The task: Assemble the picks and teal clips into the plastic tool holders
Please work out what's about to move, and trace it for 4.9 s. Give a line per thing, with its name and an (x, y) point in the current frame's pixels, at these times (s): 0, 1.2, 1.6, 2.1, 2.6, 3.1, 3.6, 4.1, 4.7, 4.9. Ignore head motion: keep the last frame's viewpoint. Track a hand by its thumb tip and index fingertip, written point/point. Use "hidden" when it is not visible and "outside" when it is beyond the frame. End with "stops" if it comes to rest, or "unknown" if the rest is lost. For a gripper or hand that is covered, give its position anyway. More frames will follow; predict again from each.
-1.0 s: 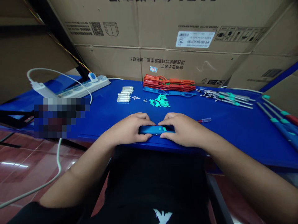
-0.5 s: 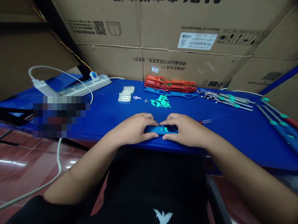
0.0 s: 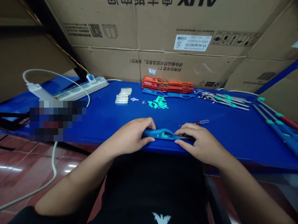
blue utility lighter with metal nozzle: (170, 135) (171, 131) (172, 131) (175, 131) (175, 130) (175, 129) (175, 129) (176, 129) (175, 133) (174, 133)
small red-handled screwdriver: (197, 123) (197, 123) (194, 123) (201, 120) (191, 141) (185, 140) (185, 141) (185, 140) (208, 121) (203, 118)
left hand: (153, 139)/(154, 132) (156, 135)/(160, 126) (156, 133)/(161, 125) (159, 131)/(163, 127) (159, 130)/(162, 128) (159, 130)/(162, 129) (159, 129)/(161, 130) (160, 130)/(162, 129) (159, 134)/(164, 128) (159, 135)/(163, 128)
right hand: (177, 140)/(174, 136) (174, 128)/(170, 131) (195, 123)/(188, 119) (208, 126)/(201, 121) (198, 147)/(192, 140) (192, 148)/(187, 141) (191, 149)/(186, 142) (191, 147)/(187, 141) (212, 126)/(210, 123) (208, 120)/(204, 118)

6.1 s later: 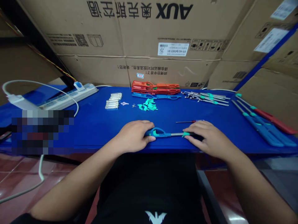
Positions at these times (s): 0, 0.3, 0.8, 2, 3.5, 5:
blue utility lighter with metal nozzle: (164, 133) (162, 135) (162, 131) (154, 115) (176, 103) (184, 101)
left hand: (154, 137)/(151, 134) (154, 137)/(155, 135) (149, 133)/(158, 130) (156, 118)/(153, 117) (177, 110)/(167, 123) (120, 102)/(122, 102)
right hand: (188, 136)/(184, 132) (173, 137)/(170, 134) (169, 130)/(166, 134) (159, 130)/(153, 124) (171, 122)/(167, 129) (184, 116)/(181, 109)

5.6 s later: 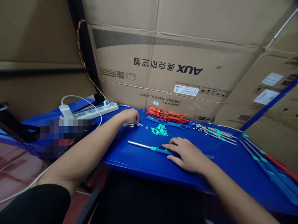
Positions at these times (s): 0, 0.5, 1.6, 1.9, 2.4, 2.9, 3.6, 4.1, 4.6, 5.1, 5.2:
blue utility lighter with metal nozzle: (159, 150) (160, 150) (160, 150) (160, 150) (160, 150) (160, 150) (161, 151) (159, 151) (146, 148) stops
tiny screw: hidden hidden hidden hidden (167, 126) (168, 126) (179, 159) hidden hidden hidden hidden
left hand: (136, 123)/(137, 124) (146, 126)/(147, 127) (147, 126)/(146, 128) (148, 125)/(147, 126) (169, 124)/(165, 128) (168, 126)/(166, 129) (162, 160)/(169, 150) stops
right hand: (170, 155)/(163, 146) (184, 128)/(181, 129) (170, 133)/(168, 130) (169, 134)/(167, 131) (169, 129)/(167, 129) (170, 129)/(167, 129) (181, 160)/(181, 165) (177, 154)/(174, 154) (176, 154)/(171, 149) (177, 157)/(171, 152) (176, 157)/(172, 152)

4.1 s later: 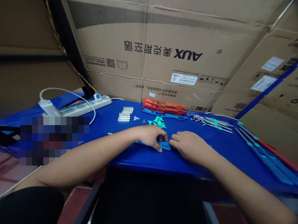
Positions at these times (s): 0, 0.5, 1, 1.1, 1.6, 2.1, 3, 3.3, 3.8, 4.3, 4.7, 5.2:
blue utility lighter with metal nozzle: (157, 144) (143, 143) (142, 143) (142, 143) (162, 144) (163, 143) (163, 142) (163, 142) (163, 142) (163, 141) (164, 145) (164, 144)
small red-handled screwdriver: (204, 145) (204, 145) (204, 145) (204, 145) (204, 145) (201, 144) (181, 133) (180, 132) (180, 132) (176, 130) (178, 135) (179, 133)
left hand: (161, 153)/(166, 143) (161, 153)/(167, 142) (161, 152)/(166, 143) (161, 152)/(166, 143) (165, 152)/(169, 144) (166, 152)/(170, 142) (166, 150)/(172, 140) (166, 150)/(172, 140) (166, 150)/(172, 140) (165, 149)/(170, 142) (176, 140)/(176, 141) (175, 139)/(176, 143)
right hand: (175, 146)/(173, 146) (175, 146)/(169, 141) (175, 149)/(170, 144) (175, 149)/(170, 144) (174, 150)/(171, 149) (202, 147)/(198, 141) (190, 130)/(182, 133) (190, 130)/(181, 133) (190, 129)/(181, 132) (179, 127)/(174, 130) (168, 125)/(184, 130) (174, 122)/(188, 127)

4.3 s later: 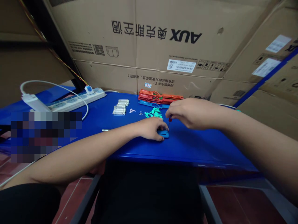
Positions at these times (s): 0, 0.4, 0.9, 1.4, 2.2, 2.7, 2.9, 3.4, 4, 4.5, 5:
blue utility lighter with metal nozzle: (160, 133) (161, 136) (161, 136) (161, 135) (161, 136) (161, 133) (161, 136) (163, 132) (164, 132) (138, 133) (148, 113)
small red-handled screwdriver: (170, 120) (171, 124) (173, 122) (174, 121) (172, 121) (172, 122) (171, 122) (172, 123) (174, 116) (188, 122) (188, 124)
left hand: (162, 140)/(168, 133) (173, 131)/(173, 132) (171, 130)/(173, 133) (170, 130)/(171, 134) (170, 131)/(170, 135) (170, 136)/(171, 133) (170, 132)/(170, 135) (168, 140)/(170, 130) (168, 141)/(169, 131) (142, 141)/(143, 128) (150, 118)/(155, 111)
right hand: (176, 117)/(170, 121) (164, 116)/(181, 120) (170, 112)/(185, 117) (171, 113)/(182, 116) (170, 114)/(181, 118) (169, 117)/(180, 118) (170, 119)/(174, 116) (172, 120)/(179, 121) (163, 115)/(177, 123) (188, 123)/(190, 124) (154, 123)/(149, 113)

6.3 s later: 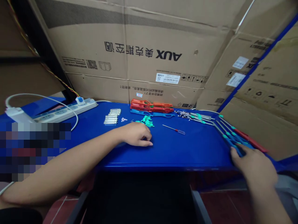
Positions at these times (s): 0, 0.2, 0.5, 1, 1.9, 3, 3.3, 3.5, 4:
blue utility lighter with metal nozzle: (231, 142) (233, 144) (233, 141) (237, 145) stops
blue plastic lighter half-shell: hidden hidden hidden (142, 114) (141, 113) (142, 108) (153, 136) (152, 137) (154, 137)
metal nozzle tube with white wires: hidden hidden hidden hidden hidden (199, 112) (200, 106) (192, 110) (174, 127)
left hand: (152, 145)/(145, 145) (151, 146)/(145, 145) (151, 145)/(146, 145) (128, 108)/(128, 108) (129, 112)/(129, 112) (135, 112)/(134, 109) (144, 137)/(146, 133) (142, 142)/(144, 136) (152, 141)/(152, 140)
right hand: (232, 145)/(235, 144) (225, 148)/(223, 139) (223, 140)/(220, 133) (188, 114)/(187, 115) unknown

